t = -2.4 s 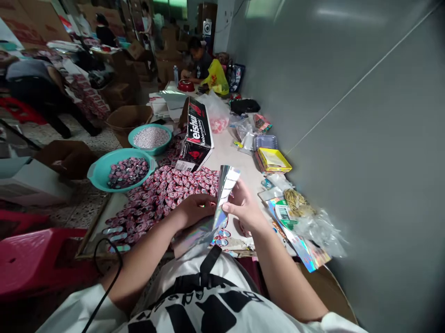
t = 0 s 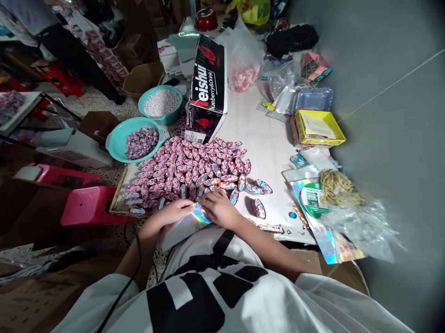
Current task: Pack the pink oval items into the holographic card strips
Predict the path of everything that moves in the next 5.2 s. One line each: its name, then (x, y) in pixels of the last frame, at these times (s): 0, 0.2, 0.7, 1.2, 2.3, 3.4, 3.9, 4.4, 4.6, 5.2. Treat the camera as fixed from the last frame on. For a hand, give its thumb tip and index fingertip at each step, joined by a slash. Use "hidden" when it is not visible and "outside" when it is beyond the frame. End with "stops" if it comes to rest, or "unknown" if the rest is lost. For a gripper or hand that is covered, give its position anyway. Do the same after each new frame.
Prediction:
holographic sticker sheet: (189, 223) (180, 215) (169, 200) (162, 204) (166, 179) (150, 165) stops
small holographic sticker strip: hidden hidden hidden hidden (182, 195) (193, 193) (192, 187) (194, 189) stops
left hand: (196, 208)/(198, 211) (188, 203)/(188, 207) (163, 189)/(166, 195) (165, 196)/(166, 199) (157, 171)/(159, 172) (193, 183)/(194, 185) (190, 185)/(190, 189) (194, 185)/(194, 188) (196, 185)/(198, 187) (195, 185)/(199, 186)
right hand: (203, 208)/(195, 200) (195, 206)/(188, 198) (176, 204)/(172, 201) (170, 194)/(170, 190) (181, 195)/(185, 199) (195, 196)/(194, 203) (190, 190)/(197, 187) (191, 192)/(195, 191) (194, 192)/(196, 193) (195, 193)/(197, 196)

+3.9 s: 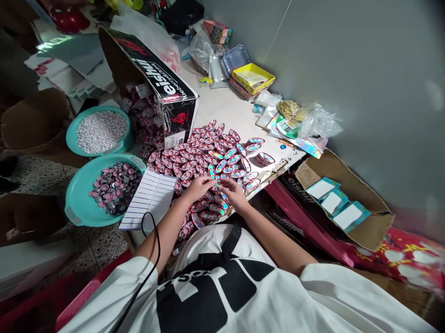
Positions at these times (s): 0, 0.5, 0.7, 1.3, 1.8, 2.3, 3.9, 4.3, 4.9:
left hand: (216, 182)/(215, 187) (211, 182)/(212, 185) (210, 181)/(212, 183) (208, 183)/(211, 181) (209, 182)/(209, 182) (210, 185)/(208, 181) (219, 265)/(220, 257) (224, 271)/(226, 263) (139, 228)/(121, 226)
right hand: (218, 186)/(218, 180) (215, 189)/(215, 186) (215, 188)/(217, 187) (215, 189)/(219, 189) (215, 190)/(219, 190) (215, 190)/(220, 192) (217, 187)/(208, 186) (217, 188)/(210, 188) (225, 197)/(213, 192)

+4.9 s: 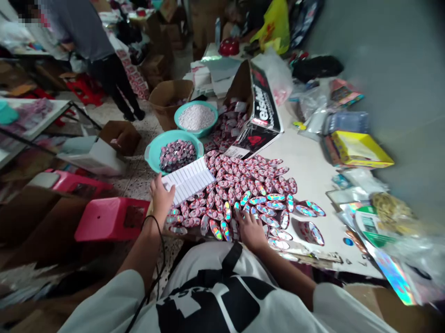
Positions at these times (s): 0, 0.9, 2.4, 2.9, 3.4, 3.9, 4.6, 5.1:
holographic sticker sheet: (188, 180) (196, 186) (188, 200) (181, 193) stops
small holographic sticker strip: hidden hidden hidden (243, 206) (248, 207) (274, 226) (268, 223) (245, 200)
left hand: (172, 186)/(165, 176) (186, 195)/(186, 189) (184, 196)/(186, 192) (175, 188)/(181, 184) (222, 195)/(232, 194) (229, 197)/(237, 195) (237, 198)/(231, 192) (240, 191)/(240, 190)
right hand: (243, 225)/(236, 212) (211, 209)/(207, 206) (218, 223)/(219, 225) (244, 204)/(247, 208) (253, 207)/(256, 211) (279, 228)/(282, 234) (272, 223)/(274, 227) (252, 203)/(253, 207)

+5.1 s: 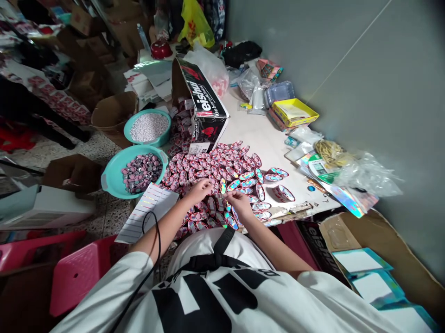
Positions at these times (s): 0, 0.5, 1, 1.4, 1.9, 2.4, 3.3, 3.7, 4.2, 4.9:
holographic sticker sheet: (147, 213) (147, 213) (147, 213) (147, 213) (147, 213) (147, 213) (147, 213) (147, 213) (147, 213) (148, 223)
small holographic sticker strip: (220, 192) (213, 193) (212, 192) (210, 192) (210, 192) (211, 192) (209, 192) (210, 191) hidden hidden
left hand: (213, 186)/(214, 184) (208, 192)/(208, 190) (207, 191)/(207, 194) (207, 191)/(203, 190) (206, 191)/(205, 193) (206, 192)/(204, 193) (206, 192)/(204, 192) (206, 191)/(204, 193) (169, 185)/(166, 177) (154, 209)/(155, 200)
right hand: (224, 193)/(228, 196) (218, 190)/(217, 195) (218, 190)/(218, 193) (219, 191)/(219, 193) (218, 192)/(220, 191) (221, 193)/(218, 193) (219, 197)/(214, 194) (219, 197)/(217, 195) (220, 192)/(221, 194) (222, 211)/(222, 211)

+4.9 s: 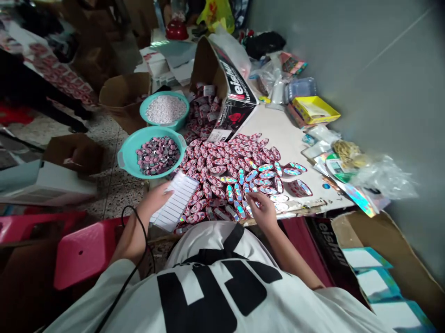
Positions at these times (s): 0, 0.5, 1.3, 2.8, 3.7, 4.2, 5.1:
holographic sticker sheet: (174, 201) (186, 197) (183, 210) hidden (151, 195) (151, 199) (151, 199)
small holographic sticker strip: hidden hidden hidden (202, 208) (227, 205) (218, 203) (216, 200)
left hand: (174, 189)/(174, 181) (182, 200)/(176, 195) (173, 197)/(173, 206) unknown
right hand: (247, 195)/(245, 196) (216, 194)/(214, 196) (184, 195)/(173, 193) (203, 207)/(208, 205) (229, 202)/(233, 200) (220, 204)/(223, 202) (223, 199)/(222, 198)

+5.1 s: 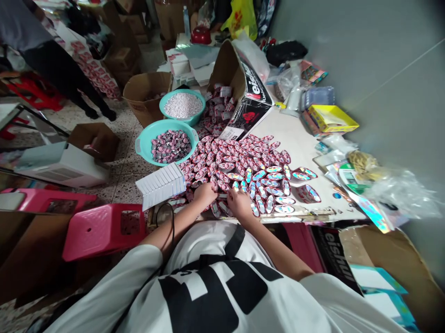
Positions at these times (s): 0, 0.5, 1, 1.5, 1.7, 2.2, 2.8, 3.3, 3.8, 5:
holographic sticker sheet: (161, 185) (161, 185) (161, 185) (161, 185) (161, 185) (161, 185) (168, 186) (177, 177) (184, 176) (210, 197)
left hand: (216, 194)/(215, 192) (218, 196)/(214, 193) (215, 195)/(216, 196) (216, 200)/(214, 200) (215, 202)/(217, 197) (216, 202)/(217, 199) (166, 184)/(158, 169) (169, 181)/(174, 182) (202, 187)/(196, 196) (201, 186)/(204, 192)
right hand: (230, 195)/(229, 194) (233, 196)/(232, 192) (234, 197)/(230, 196) (232, 201)/(228, 196) (232, 201)/(228, 196) (233, 203)/(227, 195) (248, 197)/(242, 201) (226, 178)/(219, 171) (215, 195)/(215, 183) (210, 186)/(202, 183)

